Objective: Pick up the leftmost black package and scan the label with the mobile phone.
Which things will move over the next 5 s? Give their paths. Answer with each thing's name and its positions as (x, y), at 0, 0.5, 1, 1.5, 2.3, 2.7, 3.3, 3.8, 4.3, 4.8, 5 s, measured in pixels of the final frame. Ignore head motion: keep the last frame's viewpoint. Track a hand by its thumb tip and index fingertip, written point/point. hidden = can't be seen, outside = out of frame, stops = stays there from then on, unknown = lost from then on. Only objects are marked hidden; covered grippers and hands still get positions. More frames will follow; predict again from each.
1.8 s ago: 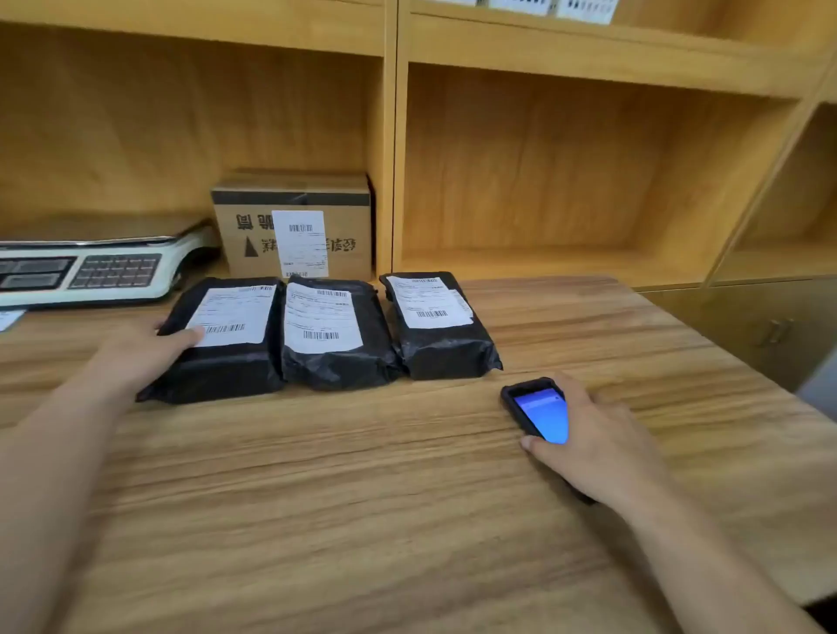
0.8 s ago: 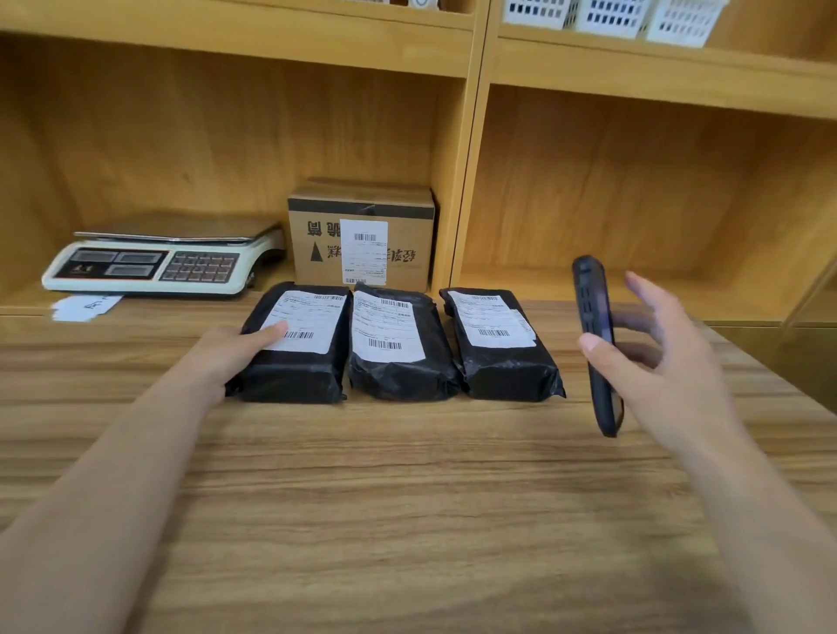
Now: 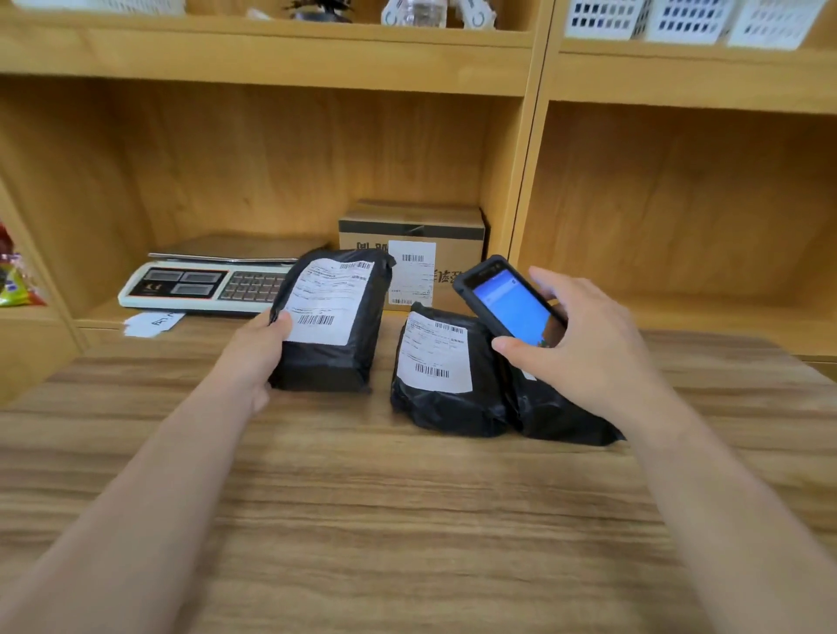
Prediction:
black package with white label: (332, 318) (342, 272) (347, 277) (354, 277) (362, 276) (360, 273) (352, 271) (335, 282) (327, 350) (326, 362) (325, 361)
black mobile phone scanner: (523, 318) (549, 319) (542, 322) (537, 351) (514, 366) (511, 378) (508, 386) (514, 353) (529, 347) stops
left hand: (290, 313)/(304, 306) (310, 301)/(323, 279) (312, 306)/(324, 285) (319, 309)/(327, 287) (333, 319)/(343, 282) (337, 318)/(333, 279) (327, 313)/(325, 277) (297, 295)/(305, 279) (292, 337)/(301, 337) (287, 360)/(302, 363) (288, 350)/(296, 339)
right hand: (496, 343)/(530, 271) (542, 305)/(527, 270) (541, 290)/(503, 302) (512, 316)/(496, 315) (481, 370)/(505, 306) (473, 389)/(489, 317) (472, 400)/(478, 328) (478, 363)/(509, 284) (490, 356)/(530, 280) stops

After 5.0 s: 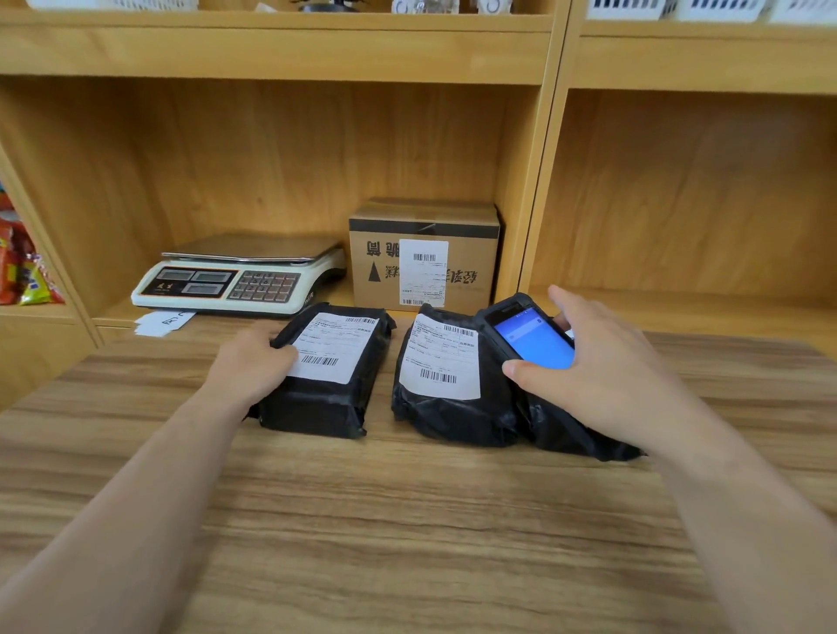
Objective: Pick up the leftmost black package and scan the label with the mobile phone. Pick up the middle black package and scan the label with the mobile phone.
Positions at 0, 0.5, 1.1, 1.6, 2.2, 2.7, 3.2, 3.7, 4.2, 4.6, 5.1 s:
black package with white label: (454, 376) (454, 376) (463, 376) (471, 379) (472, 377) (471, 357) (451, 303) (414, 240) (404, 226) (406, 230) (425, 263)
black mobile phone scanner: (547, 353) (555, 343) (563, 341) (562, 342) (560, 343) (562, 342) (565, 341) (553, 363) (553, 378) (551, 363) (559, 351)
left hand: (289, 352)/(300, 341) (428, 309)/(429, 259) (417, 344)/(404, 363) (427, 326)/(434, 350) (434, 352)/(445, 348) (433, 335)/(445, 331) (414, 291)/(425, 283) (385, 255)/(387, 247) (373, 245)/(370, 252) (373, 248)/(373, 252) (385, 262)/(384, 269)
right hand: (505, 366)/(550, 281) (514, 355)/(556, 272) (523, 355)/(566, 267) (520, 356)/(564, 271) (522, 355)/(564, 267) (522, 356)/(566, 268) (524, 353)/(571, 265) (510, 379)/(544, 276) (511, 402)/(524, 307) (509, 385)/(533, 274) (515, 373)/(546, 263)

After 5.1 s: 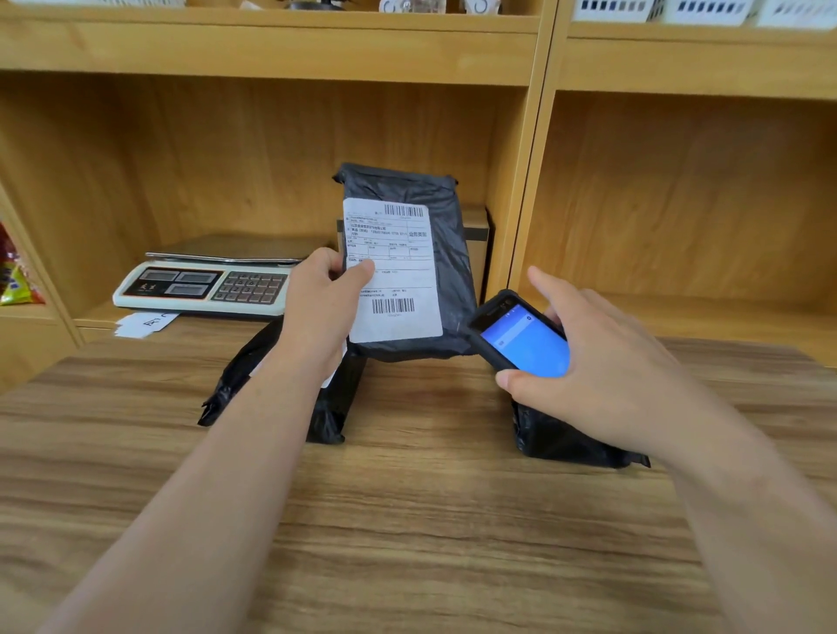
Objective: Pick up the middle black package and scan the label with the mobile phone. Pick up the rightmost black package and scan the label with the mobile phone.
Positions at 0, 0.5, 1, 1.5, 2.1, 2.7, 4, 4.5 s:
black package with white label: (404, 264) (415, 314) (419, 365) (419, 386) (424, 381) stops
black package with white label: (565, 426) (565, 426) (565, 426) (565, 426) (565, 426) (565, 426) (582, 392) (573, 377)
black mobile phone scanner: (539, 356) (552, 343) (555, 343) (554, 344) (554, 343) (646, 341) (691, 416) (692, 413)
left hand: (366, 264)/(364, 271) (372, 290)/(372, 297) (386, 326)/(382, 327) (389, 357)/(375, 342) (421, 343)/(391, 302) (459, 311)/(452, 276) (518, 363)/(529, 373) (515, 352)/(516, 329)
right hand: (493, 378)/(528, 265) (508, 366)/(548, 252) (512, 360)/(551, 258) (513, 361)/(546, 264) (515, 359)/(547, 266) (596, 338)/(640, 243) (650, 424)/(690, 319) (650, 421)/(697, 319)

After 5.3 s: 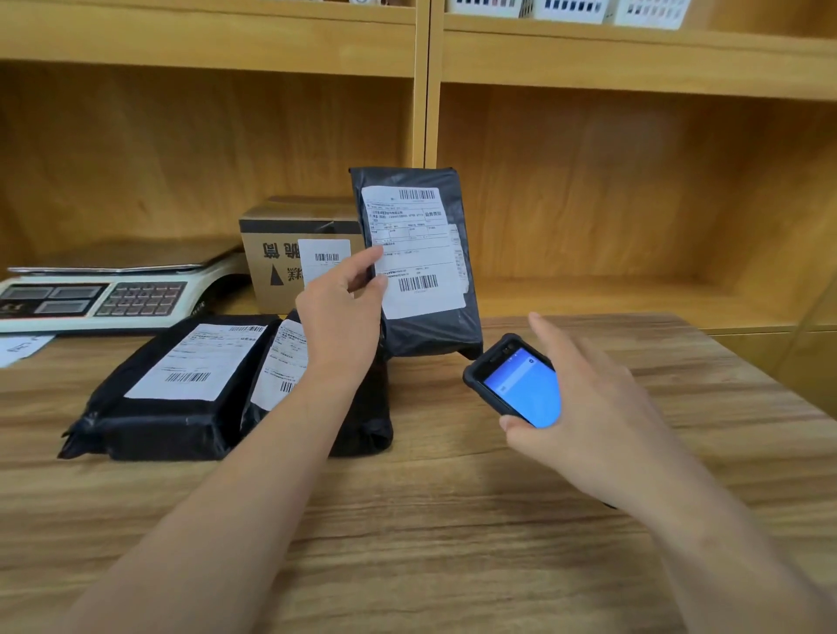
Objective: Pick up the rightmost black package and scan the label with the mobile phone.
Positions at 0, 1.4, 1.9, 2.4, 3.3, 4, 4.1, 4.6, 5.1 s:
black package with white label: (418, 261) (451, 379) stops
black mobile phone scanner: (535, 403) (560, 381) (558, 384) (549, 388) (607, 417) (603, 522) (608, 535) (608, 561) (621, 573)
left hand: (379, 275)/(373, 243) (406, 352)/(407, 332) (423, 357)/(405, 358) (420, 352)/(403, 360) (413, 331)/(405, 305) (276, 438)/(311, 403) (275, 445)/(312, 415) (248, 463)/(303, 444) (262, 473)/(311, 447)
right hand: (502, 421)/(533, 308) (525, 387)/(588, 278) (523, 390)/(585, 285) (515, 397)/(573, 287) (558, 406)/(631, 306) (560, 509)/(627, 417) (562, 517)/(632, 422) (558, 538)/(645, 446) (546, 491)/(621, 402)

